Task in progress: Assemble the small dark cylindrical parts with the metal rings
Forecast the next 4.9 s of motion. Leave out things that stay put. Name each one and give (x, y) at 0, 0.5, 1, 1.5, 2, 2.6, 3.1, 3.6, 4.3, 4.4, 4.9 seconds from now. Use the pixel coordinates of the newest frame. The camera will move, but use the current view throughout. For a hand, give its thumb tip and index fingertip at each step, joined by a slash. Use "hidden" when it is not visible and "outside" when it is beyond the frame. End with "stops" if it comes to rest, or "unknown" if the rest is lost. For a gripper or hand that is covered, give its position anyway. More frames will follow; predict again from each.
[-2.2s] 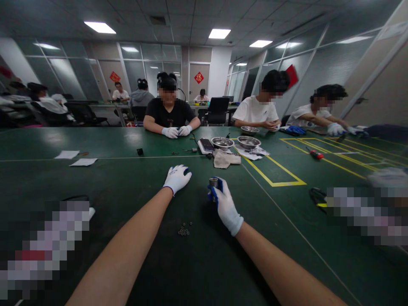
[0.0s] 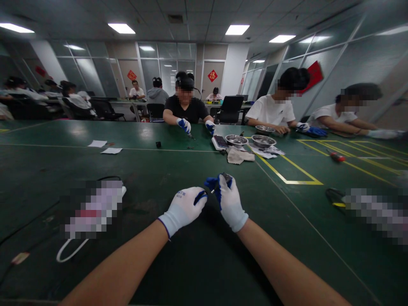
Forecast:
dark cylindrical housing with metal rim: (225, 180) (212, 184) (213, 184) (217, 185) stops
small black cap: hidden hidden hidden (194, 185) (192, 185) (193, 149) stops
left hand: (205, 196)/(207, 196) (204, 187)/(206, 185) (209, 194)/(213, 188) (195, 188)/(198, 179) (192, 191)/(192, 178) (195, 189)/(187, 191) (191, 188)/(187, 183) (191, 157)/(186, 155) (199, 180)/(198, 177) (204, 192)/(204, 189) (202, 201)/(205, 198)
right hand: (219, 174)/(219, 176) (208, 181)/(207, 179) (219, 173)/(208, 177) (221, 174)/(218, 178) (217, 177)/(217, 179) (216, 177)/(217, 179) (215, 177)/(218, 180) (215, 177)/(216, 180) (217, 176)/(220, 179) (217, 176)/(220, 178) (210, 192)/(211, 189)

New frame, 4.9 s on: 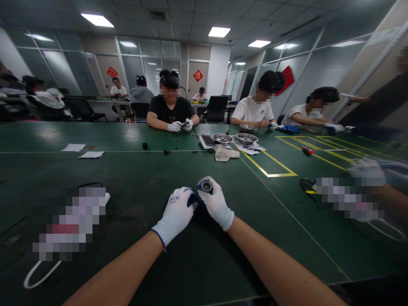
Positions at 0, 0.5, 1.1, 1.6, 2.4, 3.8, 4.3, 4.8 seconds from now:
dark cylindrical housing with metal rim: (206, 186) (203, 191) (200, 197) (198, 198) (195, 196) (198, 192) (199, 193) (199, 199)
left hand: (193, 201)/(195, 198) (191, 190)/(194, 182) (198, 198)/(196, 198) (196, 197)/(194, 199) (193, 197)/(189, 190) (184, 206)/(189, 203) (189, 192)/(192, 188) (198, 200)/(195, 202)
right hand: (199, 191)/(200, 188) (199, 197)/(199, 194) (192, 202)/(194, 201) (193, 202)/(192, 200) (191, 200)/(191, 199) (196, 197)/(195, 194) (195, 200)/(194, 197) (189, 203)/(192, 202)

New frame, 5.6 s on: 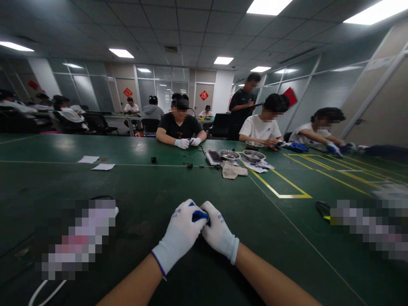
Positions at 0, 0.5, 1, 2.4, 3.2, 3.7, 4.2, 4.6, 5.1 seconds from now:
dark cylindrical housing with metal rim: (207, 218) (206, 216) (205, 215) (210, 210) (210, 209) (211, 211) (208, 214) (208, 213) (207, 217)
left hand: (203, 216)/(203, 216) (202, 215)/(202, 213) (200, 215)/(201, 213) (192, 221)/(202, 221) (195, 232)/(198, 227) (198, 208)/(201, 203) (201, 214)/(200, 213) (204, 214)/(200, 216) (205, 215)/(202, 217)
right hand: (201, 221)/(200, 220) (201, 220)/(198, 218) (201, 219)/(197, 216) (205, 215)/(205, 214) (205, 216)/(204, 213) (204, 216)/(204, 212) (201, 217)/(203, 216) stops

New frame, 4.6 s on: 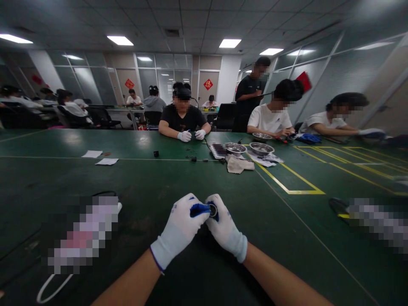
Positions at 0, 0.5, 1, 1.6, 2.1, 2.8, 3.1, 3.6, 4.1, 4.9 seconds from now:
dark cylindrical housing with metal rim: (212, 210) (211, 213) (212, 207) (216, 204) (214, 205) (214, 205) (214, 205) (214, 206) (215, 205) (218, 201)
left hand: (207, 211)/(204, 213) (209, 212)/(206, 214) (212, 211)/(214, 215) (215, 220)/(219, 204) (212, 218)/(217, 206) (211, 219)/(216, 206) (211, 219)/(216, 205) (211, 219)/(216, 206) (208, 213)/(215, 201) (205, 215)/(211, 214)
right hand: (204, 213)/(206, 210) (206, 219)/(204, 211) (206, 212)/(206, 206) (208, 209)/(209, 203) (207, 209)/(207, 205) (207, 210)/(207, 204) (207, 210)/(207, 204) (207, 210)/(207, 204) (207, 207)/(207, 204) (211, 203)/(212, 202)

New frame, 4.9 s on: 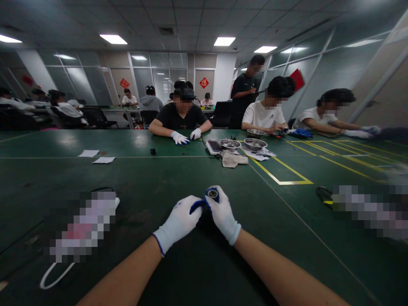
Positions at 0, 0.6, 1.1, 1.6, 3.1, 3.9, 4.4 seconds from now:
dark cylindrical housing with metal rim: (213, 194) (210, 195) (209, 196) (213, 194) (205, 198) stops
left hand: (200, 206)/(206, 206) (201, 207)/(205, 208) (201, 207)/(204, 208) (189, 187)/(179, 174) (184, 165)/(183, 165) (172, 158)/(173, 158) unknown
right hand: (205, 196)/(207, 195) (204, 198)/(204, 196) (203, 198)/(204, 196) (207, 195)/(206, 194) (200, 200)/(199, 198) stops

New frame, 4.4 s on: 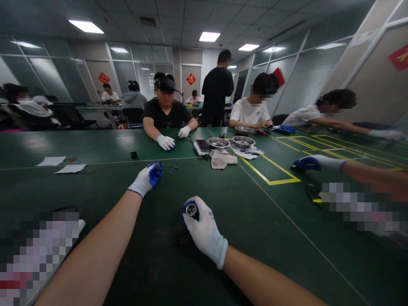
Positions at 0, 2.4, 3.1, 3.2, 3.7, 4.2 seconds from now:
dark cylindrical housing with metal rim: (191, 210) hidden hidden (200, 261) (221, 243) (233, 225)
right hand: (187, 213)/(186, 210) (259, 190)/(255, 202) (204, 241)/(208, 238) (183, 256)/(181, 253) (208, 229)/(204, 224) (215, 212)/(216, 203)

